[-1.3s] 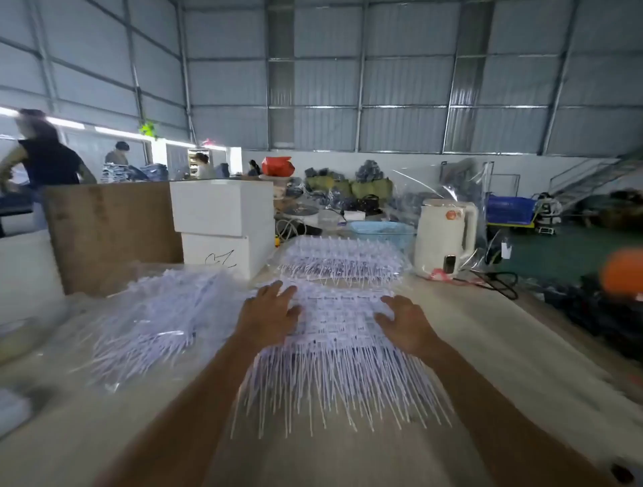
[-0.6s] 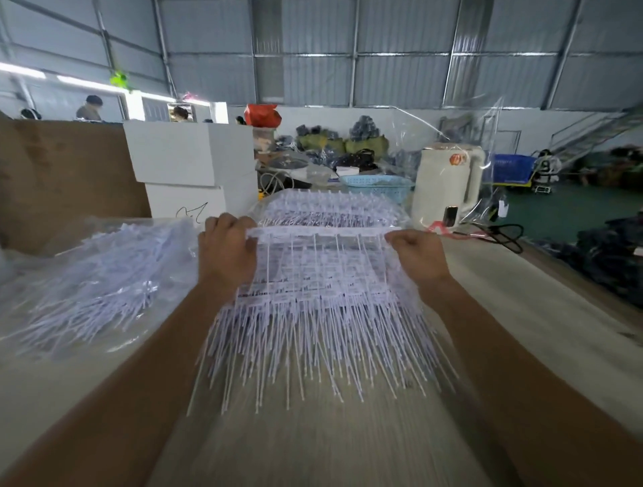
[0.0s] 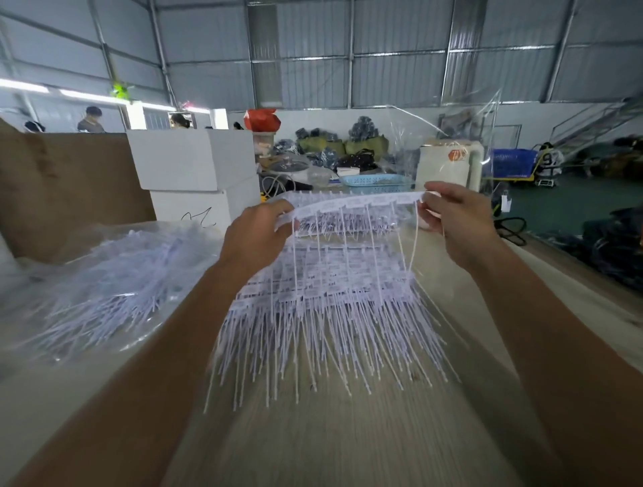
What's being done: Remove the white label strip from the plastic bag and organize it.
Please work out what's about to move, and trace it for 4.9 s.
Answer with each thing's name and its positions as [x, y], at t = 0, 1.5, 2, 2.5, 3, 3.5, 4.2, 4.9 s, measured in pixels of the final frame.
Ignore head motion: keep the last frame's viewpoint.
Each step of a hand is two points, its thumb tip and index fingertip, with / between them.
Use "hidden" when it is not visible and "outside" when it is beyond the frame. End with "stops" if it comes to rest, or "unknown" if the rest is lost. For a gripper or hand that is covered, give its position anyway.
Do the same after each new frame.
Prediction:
white label strip with string tags: [354, 203] [379, 206] [376, 201] [374, 199] [382, 192] [377, 213] [373, 199] [378, 184]
left hand: [297, 220]/[293, 215] [376, 187]/[382, 191] [369, 179]/[380, 170] [367, 185]/[374, 184] [377, 186]/[387, 179] [371, 218]/[383, 191] [373, 169]/[353, 204] [371, 156]/[352, 200]
right hand: [423, 201]/[426, 191] [393, 212]/[398, 219] [386, 208]/[387, 201] [385, 207]/[384, 196] [397, 186]/[396, 188] [402, 198]/[384, 204] [390, 203]/[396, 209] [395, 179]/[398, 182]

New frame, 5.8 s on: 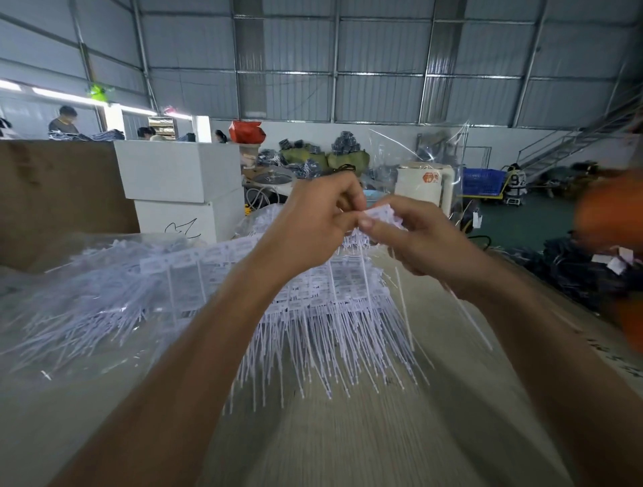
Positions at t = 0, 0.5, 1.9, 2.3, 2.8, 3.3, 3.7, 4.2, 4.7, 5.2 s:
white label strip with string tags: [372, 216] [371, 203] [373, 202] [374, 214] [367, 230] [361, 214] [349, 212] [370, 254] [356, 236] [369, 287]
left hand: [361, 219]/[361, 212] [365, 183]/[365, 217] [366, 191]/[377, 220] [366, 214]/[383, 214] [369, 212]/[353, 220] [359, 192]/[352, 233] [356, 195]/[353, 232] [379, 236]/[360, 277] [367, 215]/[344, 250] [392, 268]/[393, 277]
right hand: [369, 213]/[365, 228] [385, 197]/[375, 199] [434, 169]/[428, 179] [392, 192]/[384, 202] [367, 197]/[365, 219] [370, 189]/[369, 208] [360, 195]/[368, 201] [438, 166]/[431, 179] [425, 176]/[413, 202] [414, 201]/[409, 222]

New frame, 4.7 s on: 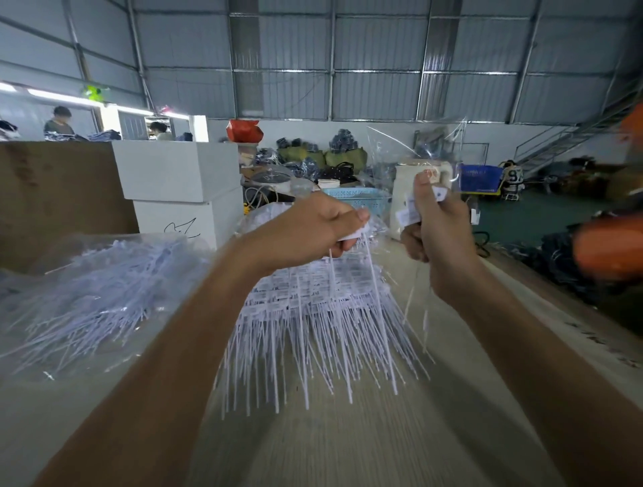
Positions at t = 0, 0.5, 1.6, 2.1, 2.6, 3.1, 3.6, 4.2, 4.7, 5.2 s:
white label strip with string tags: [356, 233] [369, 283] [393, 281] [383, 268] [383, 208] [375, 231] [381, 205] [371, 211] [389, 193] [352, 207]
left hand: [366, 211]/[344, 247] [391, 264]/[393, 273] [403, 259]/[390, 286] [398, 238]/[389, 273] [351, 204]/[349, 170] [377, 212]/[378, 215] [349, 199]/[353, 185] [356, 197]/[339, 229] [355, 197]/[334, 220] [339, 206]/[357, 223]
right hand: [423, 172]/[412, 199] [413, 197]/[408, 218] [422, 175]/[423, 198] [390, 192]/[383, 188] [379, 208]/[375, 193] [371, 237]/[369, 252] [353, 220]/[358, 233] [375, 211]/[392, 240] [379, 202]/[372, 187] [443, 181]/[425, 209]

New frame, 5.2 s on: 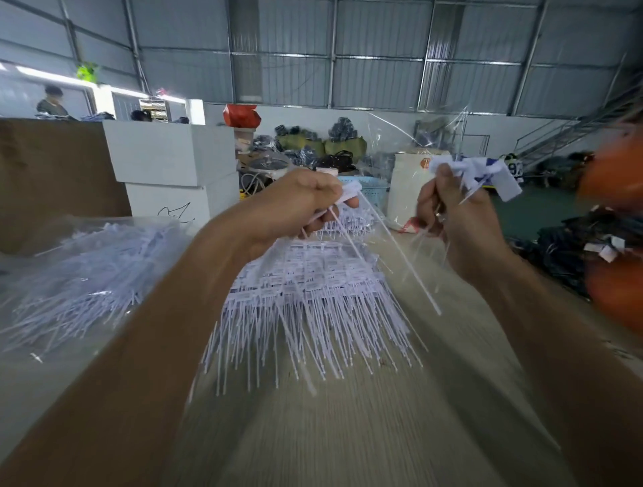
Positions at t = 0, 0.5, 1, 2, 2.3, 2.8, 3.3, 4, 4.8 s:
white label strip with string tags: [349, 192] [360, 203] [358, 189] [339, 227] [344, 212] [377, 191] [357, 196] [372, 200] [338, 204]
left hand: [335, 189]/[353, 208] [351, 205]/[341, 199] [342, 167]/[340, 191] [352, 210]/[349, 237] [338, 219]/[358, 203] [346, 206]/[334, 201] [336, 177]/[310, 208] [342, 199]/[323, 230] [333, 191]/[334, 217]
right hand: [442, 166]/[423, 195] [368, 193]/[353, 222] [363, 188]/[356, 207] [421, 192]/[411, 205] [386, 208]/[377, 201] [346, 205]/[348, 228] [351, 205]/[359, 220] [376, 195]/[370, 213] [432, 196]/[429, 209]

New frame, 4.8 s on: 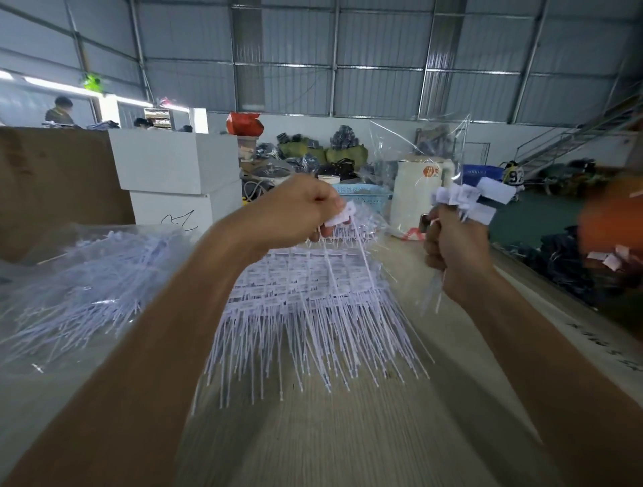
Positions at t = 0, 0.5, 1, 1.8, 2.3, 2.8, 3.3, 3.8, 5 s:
white label strip with string tags: [344, 213] [353, 221] [370, 211] [375, 207] [391, 207] [385, 216] [394, 206] [359, 227] [413, 185]
left hand: [339, 200]/[340, 227] [351, 222]/[354, 227] [356, 204]/[347, 236] [346, 204]/[316, 225] [370, 210]/[353, 228] [368, 200]/[364, 220] [354, 199]/[346, 207] [332, 207]/[334, 217] [362, 194]/[360, 203]
right hand: [437, 205]/[435, 218] [384, 208]/[365, 226] [376, 207]/[391, 220] [380, 206]/[377, 215] [376, 215]/[378, 233] [363, 227]/[379, 268] [354, 216]/[352, 241] [362, 237]/[351, 233] [377, 211]/[387, 204]

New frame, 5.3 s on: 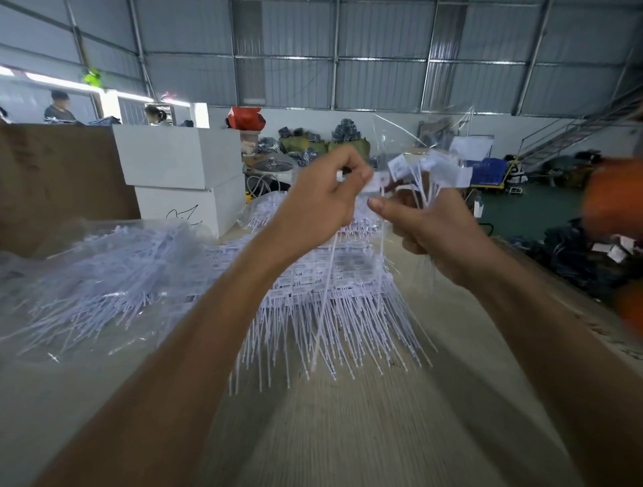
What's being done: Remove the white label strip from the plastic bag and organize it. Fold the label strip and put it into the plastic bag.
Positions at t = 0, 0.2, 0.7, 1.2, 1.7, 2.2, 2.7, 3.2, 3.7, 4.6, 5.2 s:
white label strip with string tags: [414, 173] [403, 190] [379, 198] [389, 203] [290, 137] [188, 168] [42, 343] [95, 312] [119, 282] hidden hidden
clear plastic bag of labels: [104, 284] [104, 284] [104, 284] [104, 284] [104, 284] [104, 284] [100, 279] [103, 275] [105, 268] [79, 257] [85, 250]
left hand: [365, 169]/[362, 183] [360, 157]/[359, 172] [328, 141]/[339, 150] [415, 229]/[407, 211] [319, 149]/[323, 170] [209, 204]/[223, 232] [9, 362]/[11, 377] [78, 340]/[86, 344] [111, 271]/[118, 281] [157, 262]/[154, 248] [160, 253]/[158, 236]
right hand: [371, 201]/[383, 200] [368, 203]/[387, 228] [339, 214]/[339, 239] [371, 234]/[362, 241] [312, 215]/[313, 246] [194, 293]/[199, 310] [112, 318]/[122, 277] [136, 312]/[143, 282] [110, 197]/[112, 204] [92, 163]/[95, 180] [109, 172]/[110, 180]

